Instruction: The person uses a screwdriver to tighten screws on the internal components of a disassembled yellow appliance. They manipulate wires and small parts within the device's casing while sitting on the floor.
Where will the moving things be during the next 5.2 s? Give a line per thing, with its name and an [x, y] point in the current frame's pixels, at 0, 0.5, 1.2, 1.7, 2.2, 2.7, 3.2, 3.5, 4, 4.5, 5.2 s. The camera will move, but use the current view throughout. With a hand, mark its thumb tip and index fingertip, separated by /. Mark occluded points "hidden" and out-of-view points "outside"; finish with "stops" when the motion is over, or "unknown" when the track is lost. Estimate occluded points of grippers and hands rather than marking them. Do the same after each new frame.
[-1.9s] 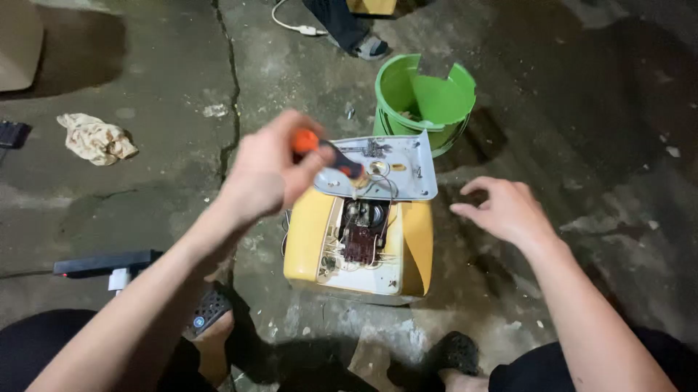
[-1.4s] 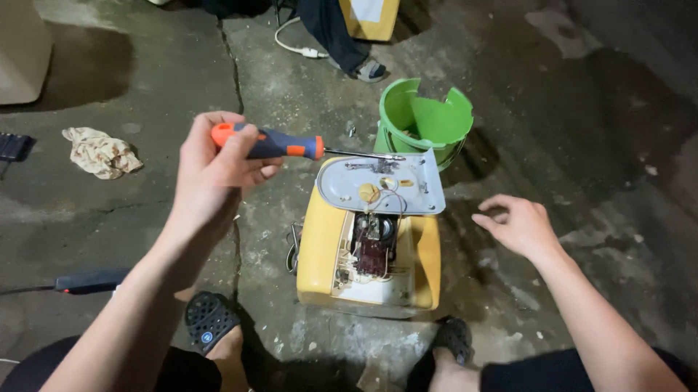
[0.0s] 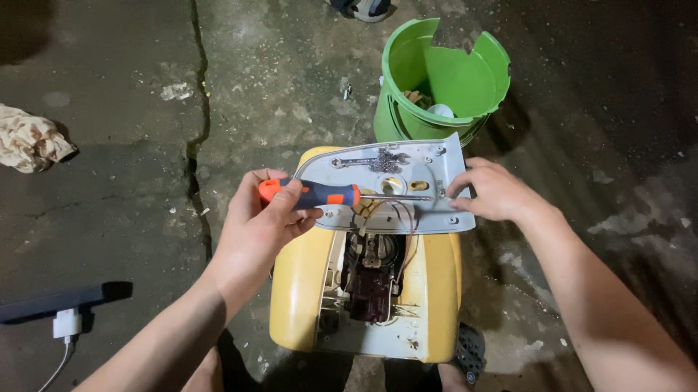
orange and blue screwdriver: [340, 195] [356, 199] [345, 185] [350, 187] [324, 168] [330, 273] [380, 347] [388, 357] [388, 344] [394, 341] [359, 259]
small screw: hidden hidden hidden [454, 182] [480, 213] [466, 292] [440, 313] [450, 330] [441, 310] [434, 278] [426, 238]
left hand: [292, 182]/[288, 178] [310, 181]/[305, 178] [287, 174]/[279, 168] [291, 176]/[285, 170] [245, 154]/[242, 141] [386, 279]/[360, 256] [436, 378]/[432, 338] [434, 370]/[444, 352] [421, 353]/[423, 330] [429, 359]/[431, 327] [414, 265]/[393, 238]
right hand: [456, 202]/[450, 198] [451, 193]/[447, 191] [457, 186]/[458, 187] [457, 189]/[463, 186] [482, 217]/[495, 219] [460, 306]/[473, 291] [454, 321]/[462, 302] [445, 329]/[447, 314] [445, 308]/[427, 287] [459, 307]/[445, 300] [434, 243]/[434, 229]

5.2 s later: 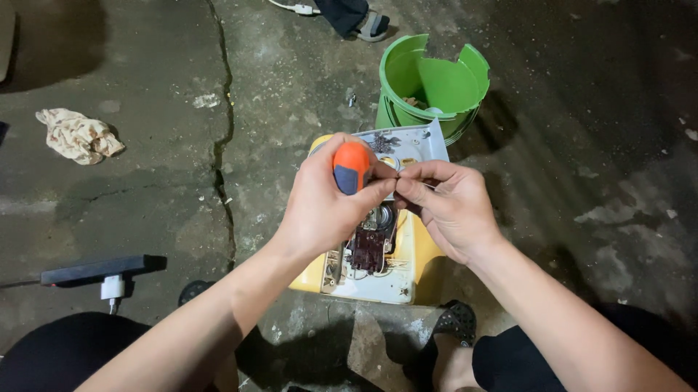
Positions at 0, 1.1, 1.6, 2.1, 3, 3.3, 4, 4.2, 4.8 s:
orange and blue screwdriver: [347, 183] [345, 180] [347, 188] [339, 209] [338, 177] [313, 175] [277, 183] [277, 185] [304, 173]
small screw: [397, 176] [387, 175] [389, 177] [383, 169] [387, 182] hidden hidden hidden hidden
left hand: [386, 187]/[370, 167] [374, 186]/[361, 159] [375, 191]/[359, 161] [374, 179]/[352, 164] [379, 186]/[349, 152] [342, 159]/[314, 140] [286, 143]/[272, 140] [292, 152]/[276, 152] [333, 168]/[344, 153]
right hand: [406, 187]/[406, 177] [401, 184]/[394, 173] [409, 178]/[404, 160] [397, 180]/[418, 143] [402, 182]/[407, 155] [383, 185]/[389, 168] [462, 160]/[473, 141] [476, 150]/[487, 136] [461, 166]/[464, 152]

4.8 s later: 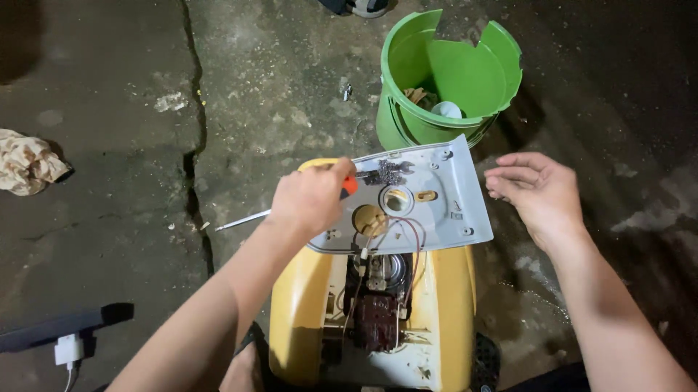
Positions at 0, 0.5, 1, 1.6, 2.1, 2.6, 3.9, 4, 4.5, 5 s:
orange and blue screwdriver: [294, 204] [305, 206] [323, 184] [319, 175] [307, 191] [310, 197] [304, 153] [283, 148] [74, 196] [77, 211]
silver wrench: [369, 173] [376, 169] [383, 165] [330, 187] stops
steel wool clump: [390, 172] [390, 172] [386, 162] [380, 142] [376, 172] [358, 161] stops
left hand: [331, 195]/[344, 174] [359, 196]/[351, 171] [357, 178]/[360, 160] [365, 158]/[357, 163] [362, 172]/[354, 187] [349, 199]/[346, 186] [308, 176]/[308, 159] [293, 168]/[281, 157] [101, 160]/[79, 153] [70, 182]/[38, 152]
right hand: [498, 184]/[502, 164] [484, 184]/[486, 167] [489, 183]/[490, 168] [484, 182]/[485, 166] [486, 182]/[488, 165] [480, 190]/[478, 172] [531, 157]/[540, 142] [536, 159]/[544, 140] [517, 151]/[528, 128] [496, 143]/[502, 126]

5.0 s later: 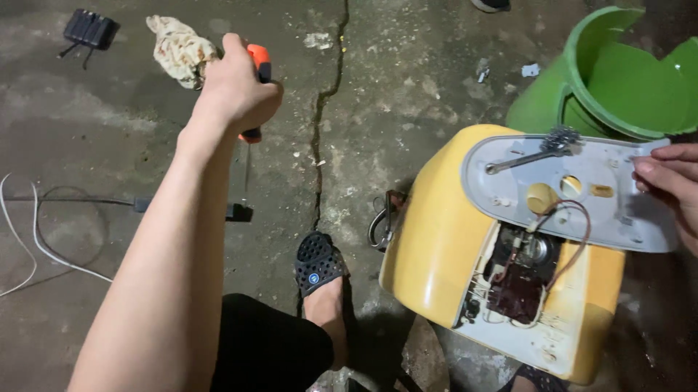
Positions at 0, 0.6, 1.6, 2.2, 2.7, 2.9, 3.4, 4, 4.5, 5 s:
orange and blue screwdriver: [253, 114] [438, 130] [452, 167] [449, 178] [440, 182] [440, 185] [456, 161] outside outside outside
small screw: hidden hidden [429, 200] [442, 206] hidden hidden hidden outside outside outside
small metal bracket: hidden hidden hidden hidden hidden hidden hidden [580, 256] [548, 261] [542, 235]
left hand: [261, 86]/[242, 51] [456, 79]/[412, 52] [288, 203]/[283, 211] [381, 305]/[385, 297] [386, 308]/[387, 303] [385, 307]/[385, 303] [402, 251]/[400, 251] [562, 266]/[570, 250] [530, 262]/[540, 253] [526, 250]/[550, 229]
right hand: [650, 167]/[659, 152] [461, 185]/[464, 164] [442, 198]/[433, 208] [444, 203]/[443, 208] [445, 206]/[449, 210] [445, 207]/[451, 210] [462, 188]/[467, 198] outside outside outside

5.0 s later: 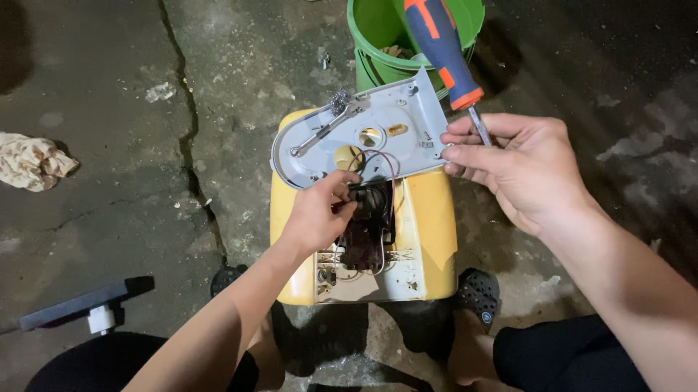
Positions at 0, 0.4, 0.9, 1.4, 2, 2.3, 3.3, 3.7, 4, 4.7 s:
orange and blue screwdriver: [458, 87] [449, 84] [429, 94] [418, 106] [363, 135] [336, 140] [323, 136] [324, 131] [322, 134] [328, 137]
small screw: [447, 147] [440, 142] [426, 148] [418, 158] hidden hidden [396, 169] [397, 168] [396, 166] [397, 159]
left hand: [348, 210]/[356, 187] [354, 220]/[361, 218] [354, 232]/[361, 217] [356, 229]/[356, 216] [347, 143]/[326, 109] [326, 150]/[290, 94] [337, 162]/[308, 130] [336, 157]/[306, 115] [335, 155]/[305, 124] [348, 148]/[291, 102]
right hand: [457, 152]/[453, 131] [448, 152]/[444, 129] [433, 158]/[429, 136] [424, 169]/[418, 145] [406, 195]/[394, 183] [405, 201]/[387, 187] [404, 184]/[397, 164] [403, 180]/[398, 162] [401, 177]/[397, 161] [401, 171]/[396, 156]

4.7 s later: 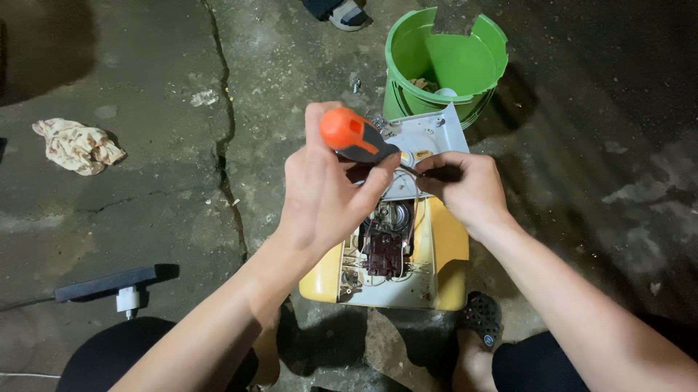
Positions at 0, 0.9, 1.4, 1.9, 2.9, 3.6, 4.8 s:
orange and blue screwdriver: [374, 147] [383, 158] [404, 180] [406, 194] [398, 180] [411, 186] [397, 182]
left hand: [390, 158]/[347, 116] [395, 182]/[368, 116] [400, 196]/[418, 140] [395, 208]/[417, 173] [390, 196]/[406, 153] [396, 201]/[409, 168] [397, 200]/[398, 163]
right hand: [422, 186]/[419, 172] [413, 202]/[411, 187] [402, 210]/[399, 205] [385, 218]/[382, 214] [391, 218]/[389, 214] [395, 219]/[393, 218] [402, 220]/[402, 220]

